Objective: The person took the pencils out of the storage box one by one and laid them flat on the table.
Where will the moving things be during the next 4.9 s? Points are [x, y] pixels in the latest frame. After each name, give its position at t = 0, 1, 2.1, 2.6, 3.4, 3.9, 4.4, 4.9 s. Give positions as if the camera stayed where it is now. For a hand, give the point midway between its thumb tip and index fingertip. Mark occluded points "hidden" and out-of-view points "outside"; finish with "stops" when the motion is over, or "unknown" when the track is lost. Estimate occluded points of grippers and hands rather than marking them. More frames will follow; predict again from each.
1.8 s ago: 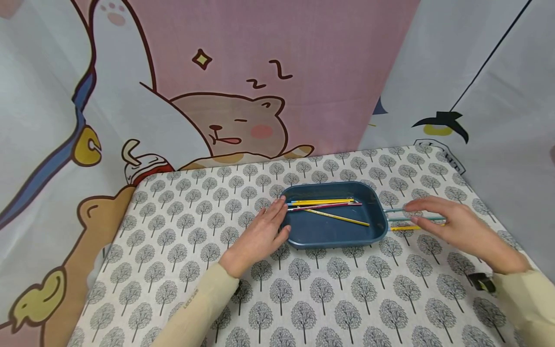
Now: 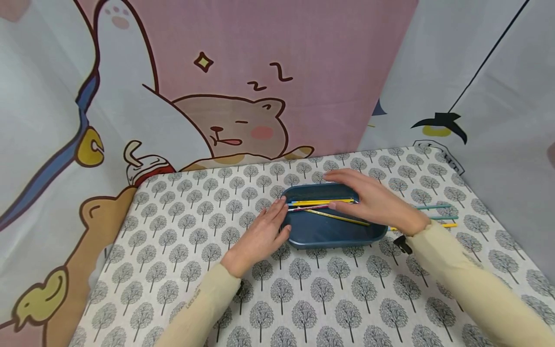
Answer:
right hand: [333, 191] [311, 197] [306, 208] [309, 210] [311, 215] [314, 217] [311, 223] [311, 224]

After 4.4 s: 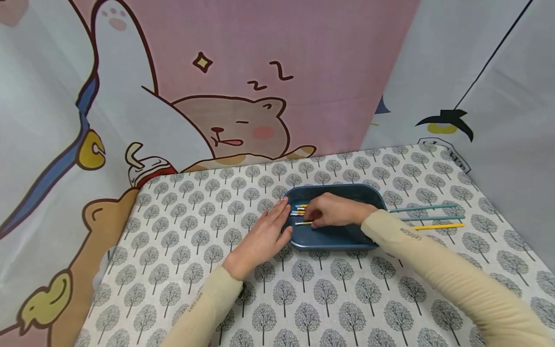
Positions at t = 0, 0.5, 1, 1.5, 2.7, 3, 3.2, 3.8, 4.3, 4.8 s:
yellow and black striped pencil: [333, 223] [333, 223] [333, 223] [337, 216] [359, 201] [377, 205] [388, 208] [424, 217] [439, 227] [437, 232]
right hand: [314, 224] [313, 225] [313, 223] [313, 214] [341, 198] [361, 201] [372, 205] [409, 215] [425, 228] [422, 236]

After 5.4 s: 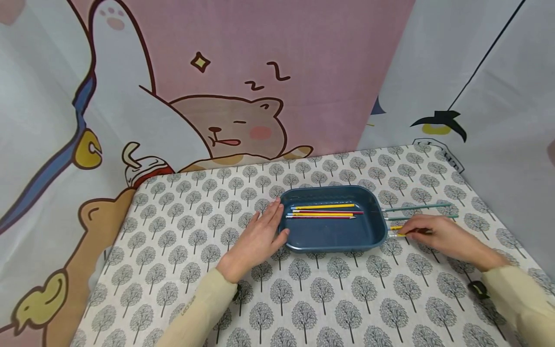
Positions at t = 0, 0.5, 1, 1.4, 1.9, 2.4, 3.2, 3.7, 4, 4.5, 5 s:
right hand: [410, 236] [407, 237] [407, 238] [408, 238] [414, 237] [418, 225] [383, 212] [349, 213] [332, 213] [313, 205] [306, 205]

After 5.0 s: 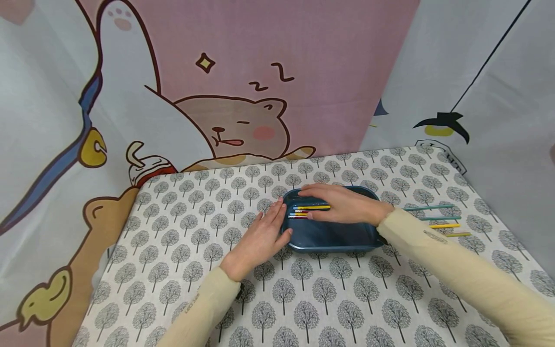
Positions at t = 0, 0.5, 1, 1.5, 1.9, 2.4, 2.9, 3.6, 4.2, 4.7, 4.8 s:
red pencil with white eraser: [323, 218] [323, 218] [323, 218] [323, 218] [324, 217] [324, 218] [324, 218] [325, 220] [325, 219] [329, 212] [331, 209]
right hand: [309, 205] [304, 206] [305, 210] [309, 215] [309, 217] [309, 217] [309, 221] [310, 223] [312, 223] [315, 214] [316, 211]

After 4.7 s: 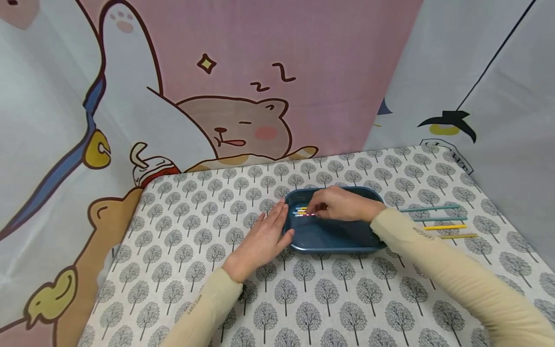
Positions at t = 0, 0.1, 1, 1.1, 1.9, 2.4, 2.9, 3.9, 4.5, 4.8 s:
red pencil with white eraser: [331, 213] [332, 210] [344, 200] [347, 199] [388, 203] [406, 209] [424, 218] [442, 237] [442, 246] [442, 247]
right hand: [317, 215] [318, 212] [330, 199] [334, 199] [378, 200] [395, 209] [412, 219] [431, 240] [427, 247] [427, 249]

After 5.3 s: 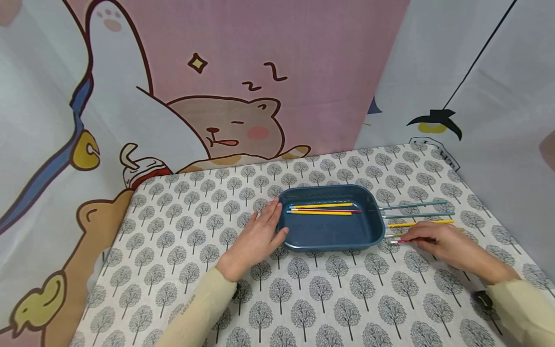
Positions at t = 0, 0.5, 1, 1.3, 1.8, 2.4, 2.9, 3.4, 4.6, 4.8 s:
right hand: [414, 244] [413, 246] [413, 247] [413, 246] [418, 245] [407, 227] [372, 213] [342, 204] [308, 200] [306, 202]

